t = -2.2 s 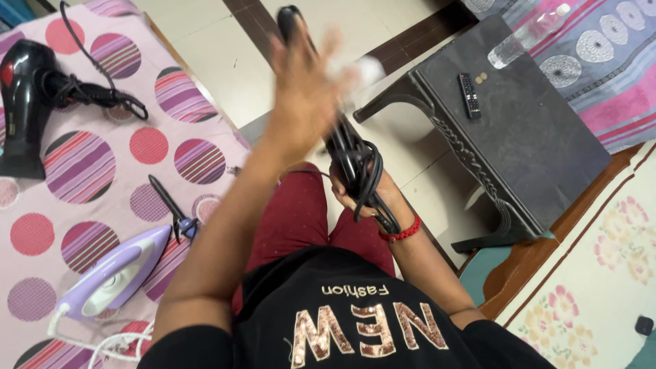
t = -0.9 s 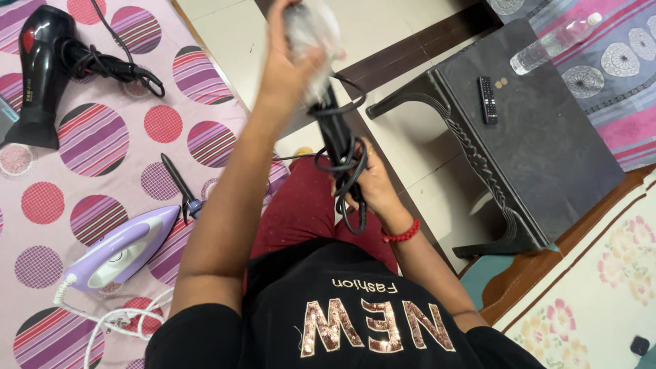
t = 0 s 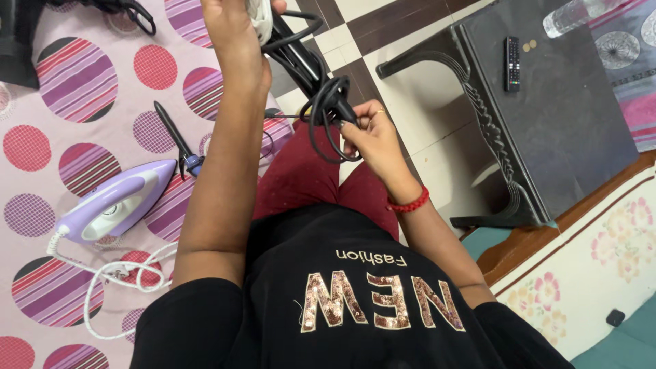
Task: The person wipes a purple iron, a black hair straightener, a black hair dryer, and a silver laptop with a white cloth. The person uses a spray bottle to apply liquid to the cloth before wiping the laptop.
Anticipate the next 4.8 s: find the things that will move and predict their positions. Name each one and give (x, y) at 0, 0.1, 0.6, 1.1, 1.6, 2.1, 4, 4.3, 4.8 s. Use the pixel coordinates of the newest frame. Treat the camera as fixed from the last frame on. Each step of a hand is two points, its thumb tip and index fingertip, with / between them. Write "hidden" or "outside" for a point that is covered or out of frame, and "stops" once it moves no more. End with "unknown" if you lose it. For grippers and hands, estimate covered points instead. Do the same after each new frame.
black hair straightener: (292, 53) (293, 63) (328, 77) (350, 41) (340, 80) (397, 101) (437, 48) (346, 55) (419, 76)
white cloth: (260, 18) (274, 24) (314, 37) (195, 22) (374, 84) (260, 22) (36, 90) (278, 77) (223, 10)
left hand: outside outside outside outside (362, 83)/(370, 56) (255, 20)/(268, 3) (59, 14)/outside (276, 38)/(271, 24) outside
right hand: (343, 127)/(349, 121) (340, 131)/(345, 129) (340, 147)/(347, 155) (382, 111)/(387, 105) (394, 115)/(404, 104) (497, 102)/(491, 101) (470, 108)/(488, 107) (402, 115)/(415, 110) (415, 148)/(417, 124)

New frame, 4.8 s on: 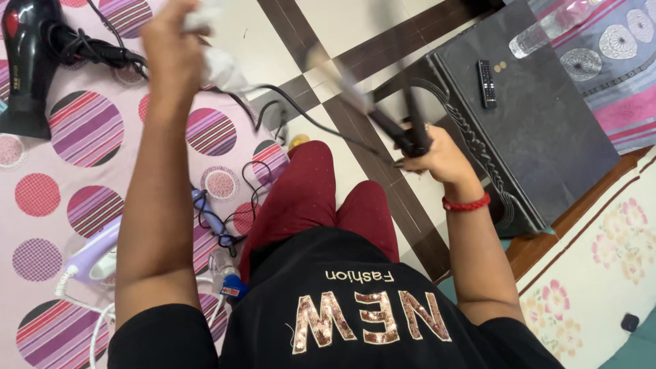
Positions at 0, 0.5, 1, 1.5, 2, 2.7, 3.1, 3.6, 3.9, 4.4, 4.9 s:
black hair straightener: (395, 103) (373, 61) (382, 63) (386, 64) (396, 54) (340, 84) (355, 61) (363, 68) (375, 48) (333, 95) (308, 91)
white cloth: (217, 62) (348, 107) (309, 66) (348, 75) (366, 78) (311, 33) (330, 60) (333, 50) (330, 90) (332, 56) (318, 91)
left hand: (188, 38)/(203, 9) (336, 64)/(337, 45) (291, 41)/(298, 19) (356, 103)/(356, 89) (362, 108)/(375, 82) (312, 36)/(308, 22) (338, 55)/(337, 46) (334, 45)/(336, 38) (341, 105)/(332, 69) (330, 8)/(314, 24) (304, 40)/(288, 59)
right hand: (400, 166)/(399, 144) (343, 139)/(360, 119) (349, 141)/(363, 131) (350, 139)/(363, 128) (348, 144)/(354, 132) (330, 164)/(340, 155) (339, 150)/(349, 128) (352, 175)/(346, 157) (351, 136)/(354, 126) (334, 157)/(352, 142) (330, 158)/(342, 144)

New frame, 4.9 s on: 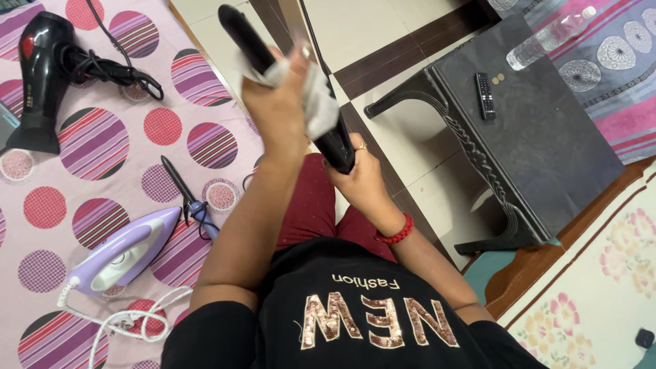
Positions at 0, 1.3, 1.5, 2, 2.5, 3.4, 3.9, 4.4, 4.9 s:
black hair straightener: (304, 97) (335, 85) (358, 78) (337, 49) (356, 47) (351, 67) (382, 73) (496, 56) (624, 124)
white cloth: (313, 97) (300, 81) (329, 129) (363, 64) (373, 60) (274, 28) (359, 72) (400, 156) (248, 133)
left hand: (299, 49)/(284, 67) (318, 36)/(323, 33) (337, 76)/(354, 81) (385, 125)/(383, 74) (379, 116)/(397, 83) (264, 13)/(283, 5) (347, 29)/(365, 28) (413, 127)/(414, 130) (260, 124)/(259, 124)
right hand: (327, 163)/(339, 150) (333, 188)/(329, 172) (348, 171)/(348, 167) (348, 152)/(353, 142) (353, 143)/(362, 124) (340, 159)/(339, 145) (356, 135)/(351, 132) (444, 70)/(447, 55) outside

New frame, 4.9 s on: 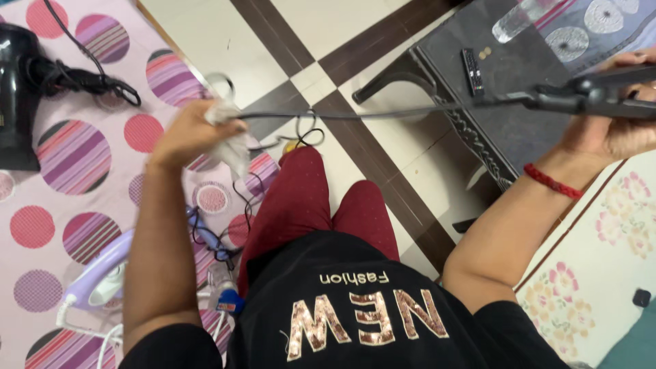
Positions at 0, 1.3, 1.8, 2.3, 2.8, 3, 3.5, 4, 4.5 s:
black hair straightener: (610, 94) (423, 87) (448, 86) (463, 75) (462, 73) (464, 70) (505, 37) (515, 98) (571, 84)
white cloth: (230, 138) (282, 9) (332, 133) (375, 150) (374, 148) (375, 145) (358, 196) (345, 5) (388, 151)
left hand: (240, 128)/(239, 128) (329, 27)/outside (354, 123)/(371, 95) (384, 162)/(379, 132) (377, 158)/(378, 125) (382, 156)/(382, 122) (408, 176)/(401, 159) (327, 15)/(335, 8) (369, 162)/(376, 144)
right hand: outside/(649, 85) (403, 89)/(410, 77) (452, 63)/(451, 60) (486, 45)/(481, 29) (480, 36)/(471, 39) (485, 33)/(480, 34) outside (513, 85)/(511, 80) (541, 58)/(556, 61)

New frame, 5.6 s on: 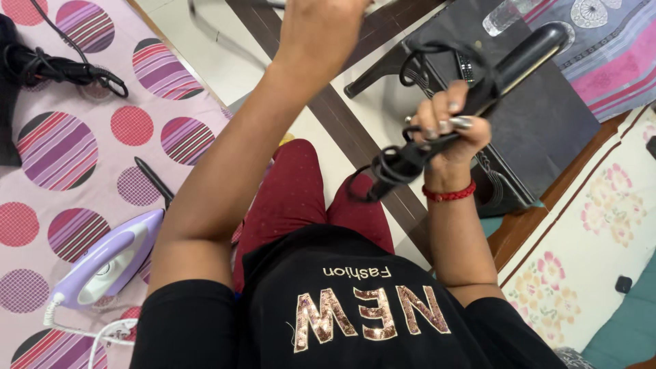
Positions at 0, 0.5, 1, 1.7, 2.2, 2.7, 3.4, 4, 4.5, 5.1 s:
black hair straightener: (477, 100) (461, 81) (418, 116) (390, 125) (323, 106) (141, 144) (98, 231) stops
white cloth: hidden (399, 160) (370, 128) (329, 83) (311, 179) (108, 188) outside (111, 123) (233, 200) (223, 147)
black hair dryer: (8, 77) (8, 77) (8, 77) (8, 77) (8, 77) (8, 77) (8, 77) outside (140, 134) (199, 148)
right hand: (463, 117)/(459, 105) (429, 64)/(447, 62) (452, 77)/(439, 69) (398, 108)/(377, 110) (330, 80)/(313, 86) (171, 151)/(164, 142) (226, 156)/(220, 162) (260, 133)/(252, 140) (215, 177)/(214, 167) (244, 188)/(247, 181)

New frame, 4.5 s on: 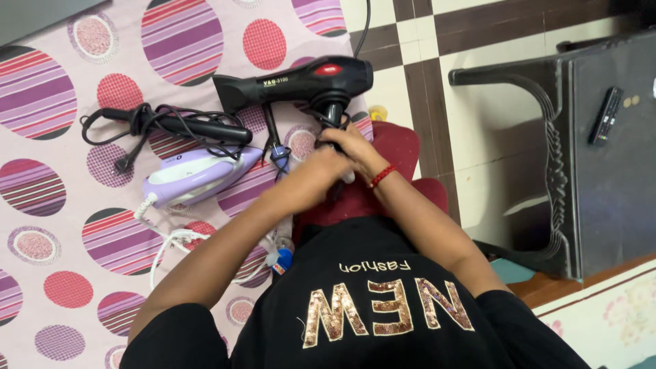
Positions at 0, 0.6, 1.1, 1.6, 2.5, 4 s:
white cloth: (346, 176) (343, 104) (309, 127) (391, 127) (291, 148) (348, 111)
black hair dryer: (313, 84) (348, 115) (356, 124) (410, 151) (339, 199) (351, 168)
left hand: (333, 172)/(351, 162) (344, 84)/(337, 76) (306, 104)/(303, 92) (385, 93)/(389, 87) (324, 140)/(330, 132) (354, 96)/(330, 63)
right hand: (324, 133)/(326, 121) (344, 155)/(348, 147) (354, 156)/(353, 146) (372, 165)/(381, 140) (364, 194)/(361, 172) (372, 169)/(368, 155)

